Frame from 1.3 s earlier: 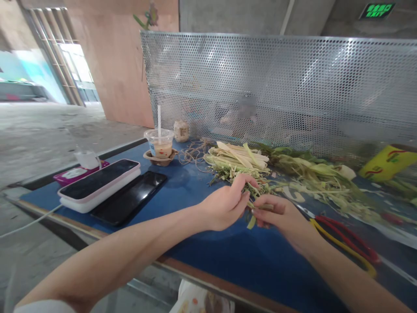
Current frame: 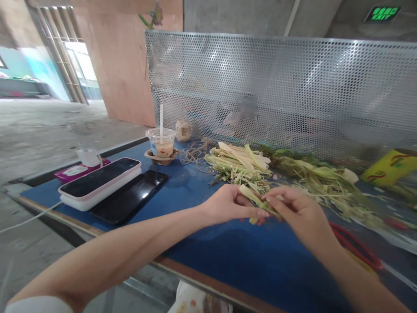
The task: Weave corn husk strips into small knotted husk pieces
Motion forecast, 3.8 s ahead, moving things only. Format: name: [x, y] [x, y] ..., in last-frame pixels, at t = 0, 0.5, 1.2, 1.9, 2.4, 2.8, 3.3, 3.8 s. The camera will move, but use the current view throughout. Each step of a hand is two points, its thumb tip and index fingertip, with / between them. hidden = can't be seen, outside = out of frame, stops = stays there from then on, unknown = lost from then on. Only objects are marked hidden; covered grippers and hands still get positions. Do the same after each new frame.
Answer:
knotted green corn husk piece: [260, 205] [262, 205] [258, 202] [259, 193] [263, 202] [262, 202] [261, 200] [262, 198]
clear plastic drink cup with straw: [162, 143] [162, 143] [162, 143] [162, 143] [162, 143] [162, 143] [161, 139] [160, 134]
left hand: [269, 218]/[268, 209] [268, 210]/[260, 211] [266, 210]/[256, 213] [257, 198]/[264, 198] [249, 195]/[261, 171] [206, 155]/[196, 134] unknown
right hand: [265, 198]/[266, 200] [267, 202]/[270, 208] [261, 214]/[259, 196] [266, 196]/[260, 190] [281, 201]/[272, 205] [278, 198]/[268, 198] stops

